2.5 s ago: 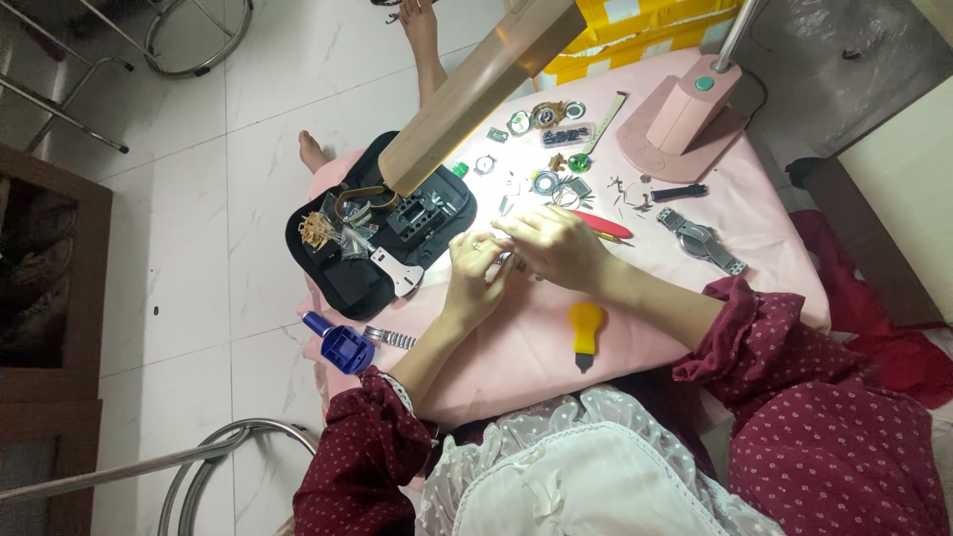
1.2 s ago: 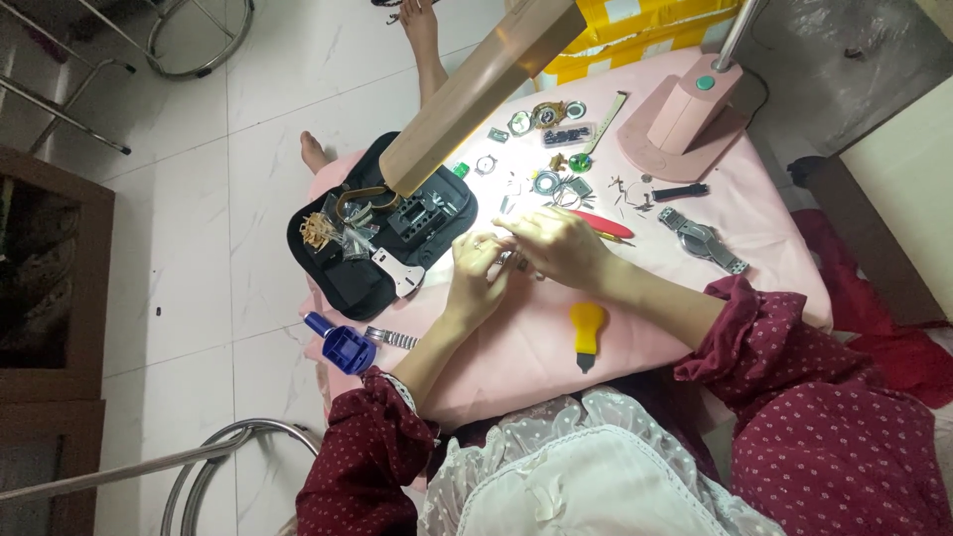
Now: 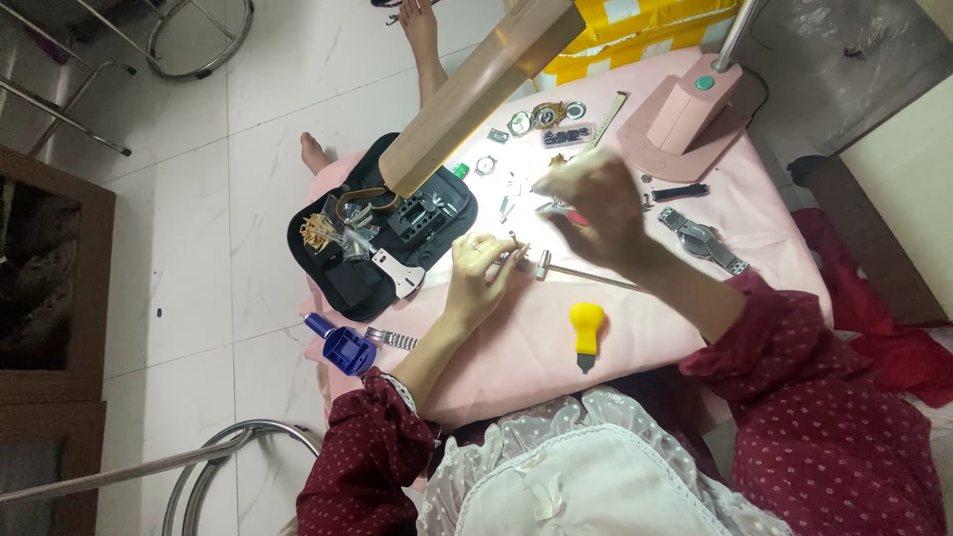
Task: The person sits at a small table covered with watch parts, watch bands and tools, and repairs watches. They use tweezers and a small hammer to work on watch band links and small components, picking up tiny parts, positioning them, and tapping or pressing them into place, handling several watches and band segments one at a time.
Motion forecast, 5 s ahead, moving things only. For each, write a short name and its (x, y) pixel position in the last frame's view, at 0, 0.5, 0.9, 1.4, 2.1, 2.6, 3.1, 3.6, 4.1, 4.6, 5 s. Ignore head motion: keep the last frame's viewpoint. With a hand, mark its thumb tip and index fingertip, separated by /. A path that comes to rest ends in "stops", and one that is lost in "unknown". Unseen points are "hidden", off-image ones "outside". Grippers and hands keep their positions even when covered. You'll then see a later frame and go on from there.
thin metal pin punch: (515, 243) (516, 244) (516, 244) hidden hidden (507, 238) (516, 239) (524, 251) (534, 265) (527, 258) (524, 255)
left hand: (519, 251)/(520, 245) (518, 260)/(522, 246) (519, 254)/(520, 249) (520, 254)/(518, 253) (519, 247)/(519, 239) (510, 240)/(510, 241) (521, 245)/(519, 251) (535, 259)/(530, 257) (522, 289)/(522, 272) (513, 268)/(512, 259) (525, 278)/(532, 266)
right hand: (533, 210)/(531, 179) (659, 139)/(652, 123) (533, 246)/(533, 231) (518, 239)/(512, 234) (519, 242)/(518, 238) (583, 206)/(585, 204) (566, 233)/(565, 228) (527, 253)/(528, 235) (532, 250)/(531, 243) (528, 237)/(525, 235) (520, 250)/(513, 249)

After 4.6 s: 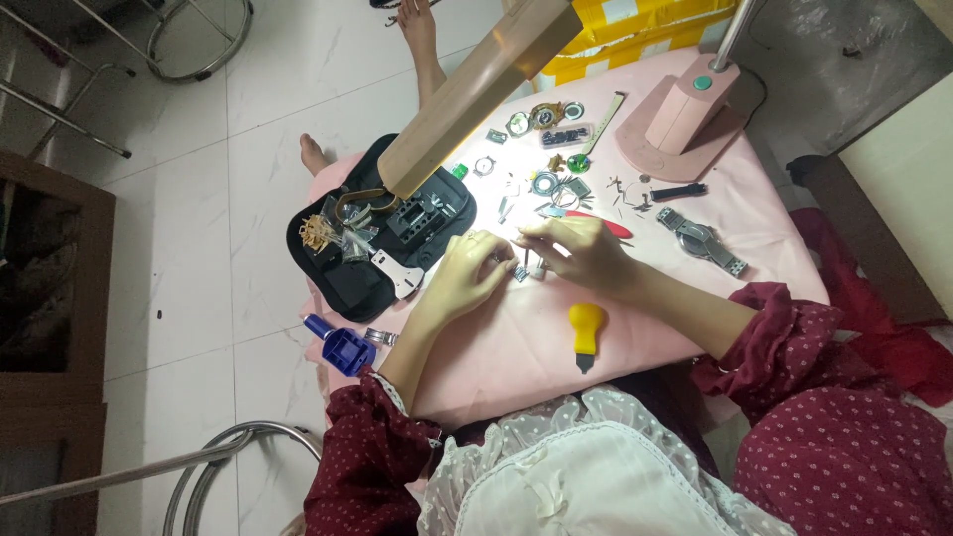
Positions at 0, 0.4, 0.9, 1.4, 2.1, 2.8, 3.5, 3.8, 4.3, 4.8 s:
small metal hammer: (541, 272) (541, 272) (541, 272) (596, 279) (592, 271) (593, 276) (600, 244) (597, 205) (578, 234) (577, 235)
thin metal pin punch: (526, 258) (522, 254) (518, 251) (515, 240) (513, 234) (517, 235) stops
left hand: (512, 268)/(510, 258) (523, 277)/(531, 266) (520, 260)/(524, 259) stops
right hand: (526, 237)/(524, 234) (518, 249)/(512, 249) (547, 213)/(549, 202) (584, 272)/(588, 260) (576, 269)/(572, 260) (614, 292)/(619, 280) (638, 251)/(628, 234) (626, 223)/(625, 213) (599, 241)/(594, 234) (596, 247)/(588, 240)

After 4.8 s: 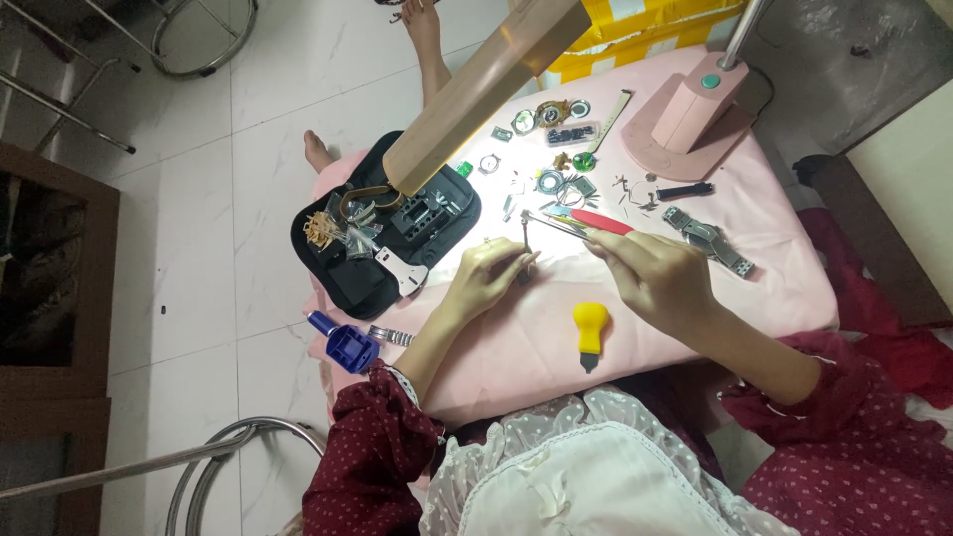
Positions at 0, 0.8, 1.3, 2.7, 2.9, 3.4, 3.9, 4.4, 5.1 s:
small metal hammer: (581, 234) (590, 221) (595, 264) (539, 258) stops
short silver watch band segment: (529, 272) (525, 276) (526, 277) (518, 264) (518, 264) (513, 266) (519, 257) (513, 258) (505, 239)
left hand: (528, 254)/(530, 254) (531, 257)/(533, 255) (532, 258)/(532, 255) (514, 277)/(498, 269) (515, 276)/(498, 267) (517, 273)/(503, 261) (518, 269)/(506, 258) (517, 269)/(506, 248) (512, 251)/(493, 210)
right hand: (600, 246)/(592, 239) (617, 233)/(607, 230) (610, 266)/(612, 256) (523, 239)/(519, 234) (520, 241)/(513, 238) (523, 250)/(502, 253) (528, 233)/(517, 224) (529, 230)/(519, 220) (531, 229)/(526, 218)

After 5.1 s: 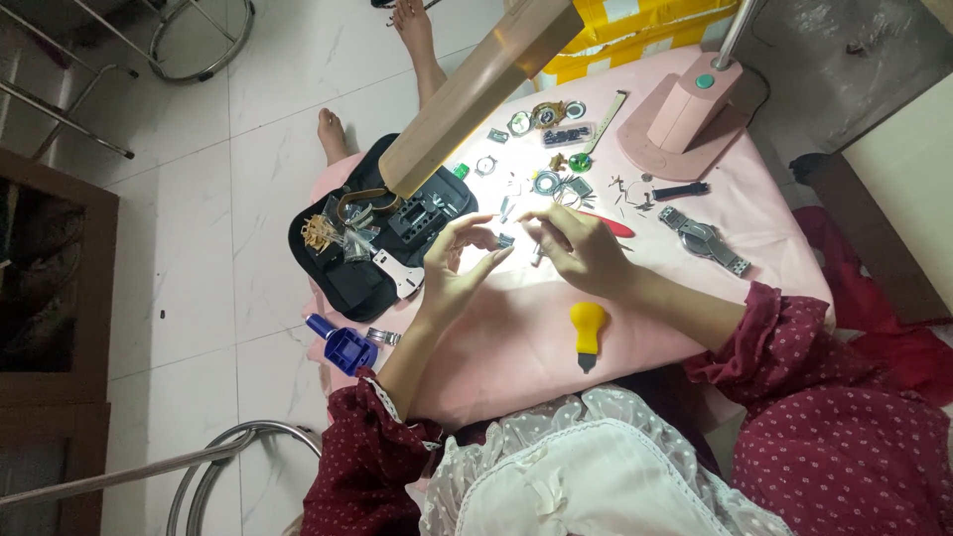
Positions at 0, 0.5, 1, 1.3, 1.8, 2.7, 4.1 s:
short silver watch band segment: (503, 241) (509, 250) (513, 265) (512, 261) (506, 264) (506, 268) (502, 271)
left hand: (510, 253)/(491, 212) (515, 260)/(496, 218) (516, 266)/(517, 259) (513, 264)/(515, 256) (516, 257)/(514, 243) (514, 255)/(507, 254) (500, 269)/(500, 245)
right hand: (529, 231)/(524, 219) (519, 242)/(518, 251) (520, 243)/(523, 249) (521, 244)/(525, 248) (532, 225)/(521, 218) (530, 225)/(532, 224) (524, 237)/(524, 235)

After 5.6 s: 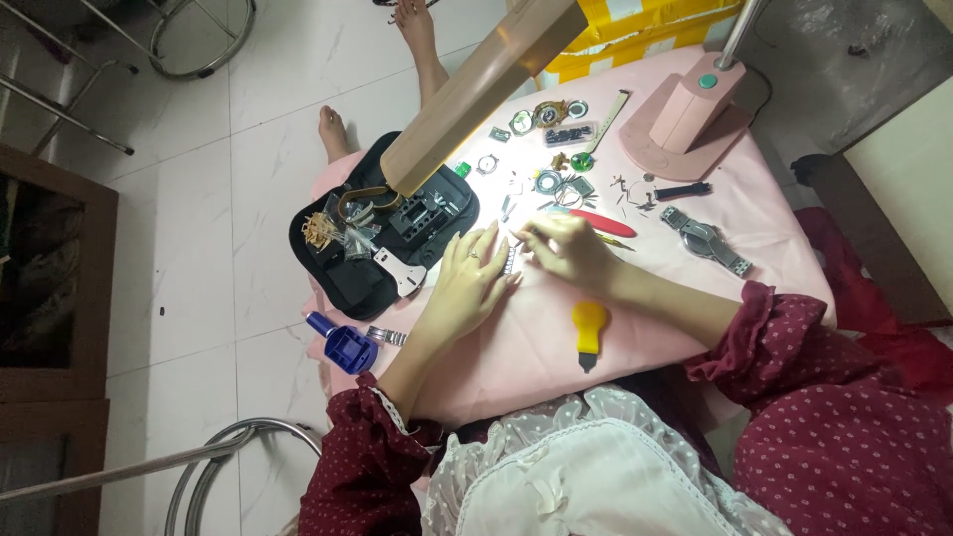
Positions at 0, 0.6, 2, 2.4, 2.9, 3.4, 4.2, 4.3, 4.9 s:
thin metal pin punch: (520, 244) hidden (539, 216) (525, 241) (520, 251) hidden hidden hidden hidden
left hand: (513, 277)/(509, 244) (515, 281)/(510, 245) (510, 270)/(499, 250) (513, 271)/(500, 251) (504, 269)/(494, 256) (504, 266)/(499, 252) (507, 269)/(503, 257) stops

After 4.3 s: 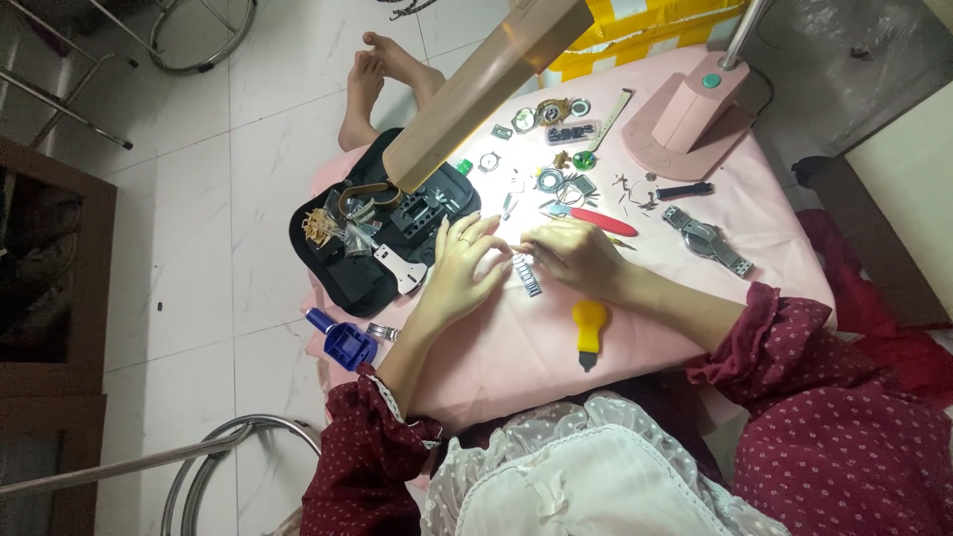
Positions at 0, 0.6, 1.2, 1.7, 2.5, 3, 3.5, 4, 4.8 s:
right hand: (525, 245)/(526, 242) (522, 247)/(523, 244) (525, 234)/(530, 251) (526, 230)/(533, 248) (529, 222)/(536, 241) (525, 244)/(532, 249) (526, 246)/(541, 243) (531, 253)/(526, 241) (526, 244)/(546, 249)

